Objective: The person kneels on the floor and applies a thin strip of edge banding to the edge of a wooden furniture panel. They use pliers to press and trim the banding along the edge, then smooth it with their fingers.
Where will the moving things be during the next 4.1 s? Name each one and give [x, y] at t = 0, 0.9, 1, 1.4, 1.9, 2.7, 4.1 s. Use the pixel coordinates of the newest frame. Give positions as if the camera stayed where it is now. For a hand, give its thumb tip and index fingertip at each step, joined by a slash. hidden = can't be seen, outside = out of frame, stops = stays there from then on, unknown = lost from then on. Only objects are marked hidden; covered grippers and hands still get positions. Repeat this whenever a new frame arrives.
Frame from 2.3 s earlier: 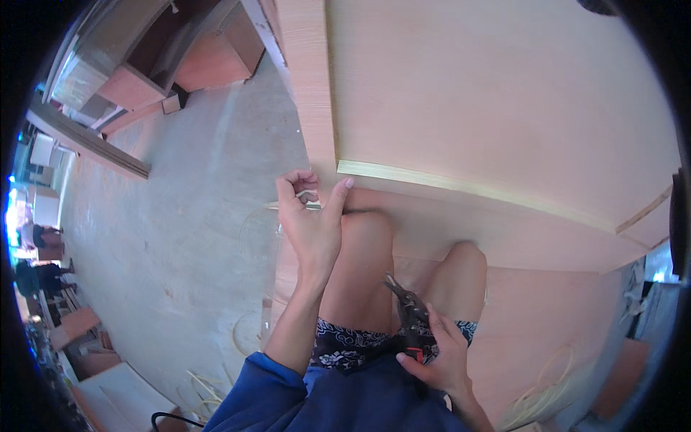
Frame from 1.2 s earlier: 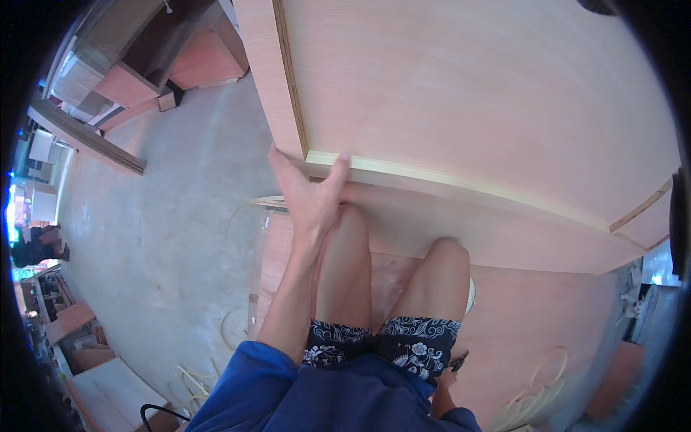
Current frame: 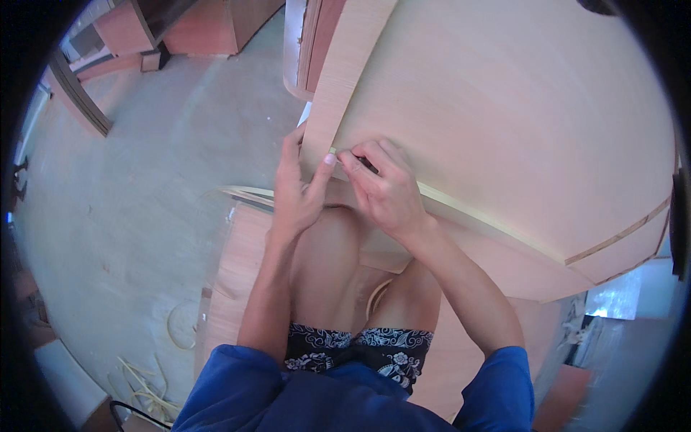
left hand: [330, 156]/[310, 125] [331, 158]/[318, 122] [330, 159]/[318, 122] [362, 150]/[316, 116] [315, 131]/[293, 113] [341, 152]/[314, 118] [202, 178]/[199, 180]
right hand: [348, 167]/[340, 155] [349, 158]/[345, 152] [351, 159]/[346, 153] [396, 176]/[398, 169] [339, 157]/[339, 154] [529, 240]/[531, 238] [359, 168]/[358, 160]

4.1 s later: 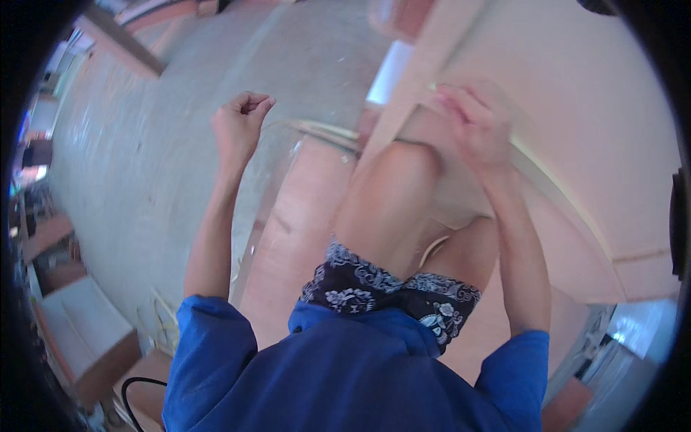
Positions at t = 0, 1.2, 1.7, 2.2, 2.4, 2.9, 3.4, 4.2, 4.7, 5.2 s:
pale edge banding strip: [322, 130] [251, 110] [217, 104] [105, 87] [166, 36] [308, 149] [304, 177] [576, 310] [642, 352] hidden
left hand: [267, 99]/[263, 102] [151, 44]/[168, 34] [114, 90]/[122, 82] unknown
right hand: [441, 99]/[440, 91] [433, 100]/[433, 79] [443, 112]/[443, 88] [424, 93]/[431, 89] [431, 91]/[438, 88] [426, 92]/[432, 92] [398, 86]/[404, 88] [598, 246]/[601, 241] [598, 283]/[596, 274] unknown

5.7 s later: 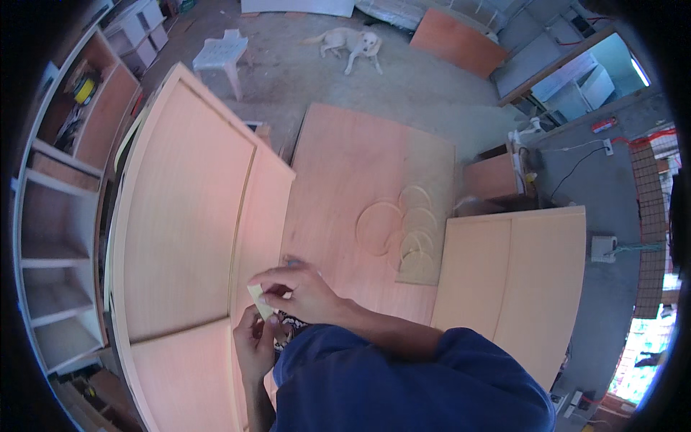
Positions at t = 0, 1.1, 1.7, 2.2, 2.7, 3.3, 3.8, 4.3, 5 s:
pale edge banding strip: [260, 301] [217, 220] [232, 231] [240, 208] [247, 168] [235, 191] [234, 193] [234, 242] [227, 224]
left hand: [270, 314]/[273, 307] [224, 220]/[212, 224] [243, 196]/[238, 190] [249, 162]/[247, 161] [247, 177]/[245, 173] [228, 214]/[226, 209] [229, 212]/[225, 208] [242, 211]/[235, 205] [231, 184]/[228, 184]
right hand: [263, 298]/[254, 284] [353, 246]/[351, 253] [271, 185]/[269, 183] [255, 159]/[253, 161] [250, 154]/[250, 156] [250, 154]/[251, 158] [251, 153]/[253, 157] [260, 150]/[258, 146] [244, 148]/[246, 141]

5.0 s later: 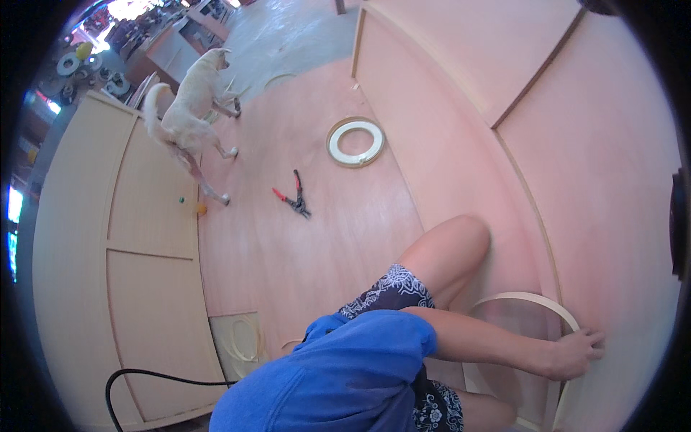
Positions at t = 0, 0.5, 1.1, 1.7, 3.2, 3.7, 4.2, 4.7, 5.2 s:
pale edge banding strip: [545, 303] [546, 292] [557, 364] [559, 364] [561, 341] [556, 337] [559, 343] [558, 344] [567, 319]
left hand: [568, 375]/[572, 370] [554, 360]/[556, 356] [556, 348]/[563, 356] [553, 348]/[563, 355] [554, 361]/[559, 355] [554, 361]/[556, 357] [555, 363]/[557, 358] [551, 364]/[556, 361] [549, 285]/[570, 298]
right hand: [561, 428]/outside outside [542, 428]/outside [542, 417]/[553, 410] [548, 395]/[553, 391] [543, 413]/[550, 410] [545, 426]/outside [549, 426]/[551, 427] [551, 387]/[566, 387]

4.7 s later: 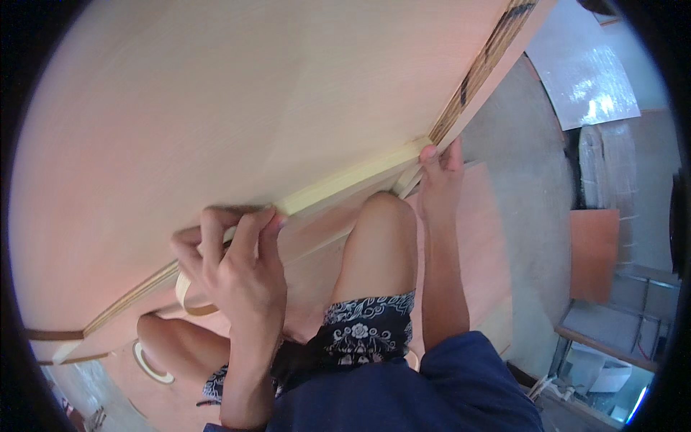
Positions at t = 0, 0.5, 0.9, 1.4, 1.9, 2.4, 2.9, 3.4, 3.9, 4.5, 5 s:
pale edge banding strip: [232, 232] [185, 243] [160, 261] [136, 284] [128, 290] [120, 296] [114, 302] [109, 309] [128, 292] [211, 240] [182, 255]
left hand: [276, 220]/[267, 217] [159, 284]/[159, 247] [123, 314]/[114, 294] [82, 326]/[83, 321] [78, 325]/[70, 321] [85, 329]/[70, 315] [93, 322]/[84, 321] [95, 324]/[86, 323] [123, 311]/[106, 299] [202, 268]/[189, 248] [273, 234]/[278, 211]
right hand: [425, 142]/[433, 121] [320, 208]/[318, 180] [249, 228]/[227, 217] [216, 237]/[181, 243] [184, 269]/[160, 267] [146, 291]/[123, 289] [137, 313]/[110, 305] [130, 320]/[111, 306] [150, 301]/[131, 288] [270, 223]/[265, 207] [345, 188]/[342, 173]

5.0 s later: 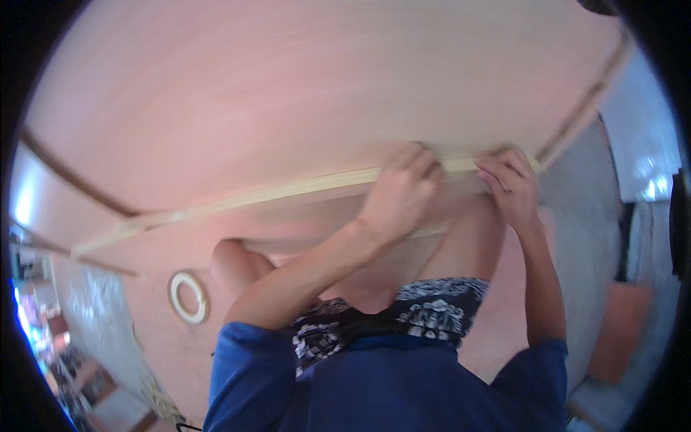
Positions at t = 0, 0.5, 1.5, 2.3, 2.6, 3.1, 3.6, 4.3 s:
pale edge banding strip: [324, 183] [392, 179] [380, 182] [352, 183] [263, 195] [247, 202] [306, 189] [319, 183]
left hand: [419, 187]/[428, 172] [374, 192]/[383, 178] [467, 201]/[473, 181] [334, 204]/[342, 184] [317, 202]/[322, 189] [323, 211]/[323, 192] [252, 208]/[253, 198] [302, 192]/[304, 182]
right hand: [474, 173]/[476, 161] [440, 189]/[437, 174] [491, 181]/[492, 170] [401, 187]/[398, 176] [361, 189]/[355, 178] [367, 186]/[359, 175] [440, 178]/[439, 165] [344, 193]/[337, 184]

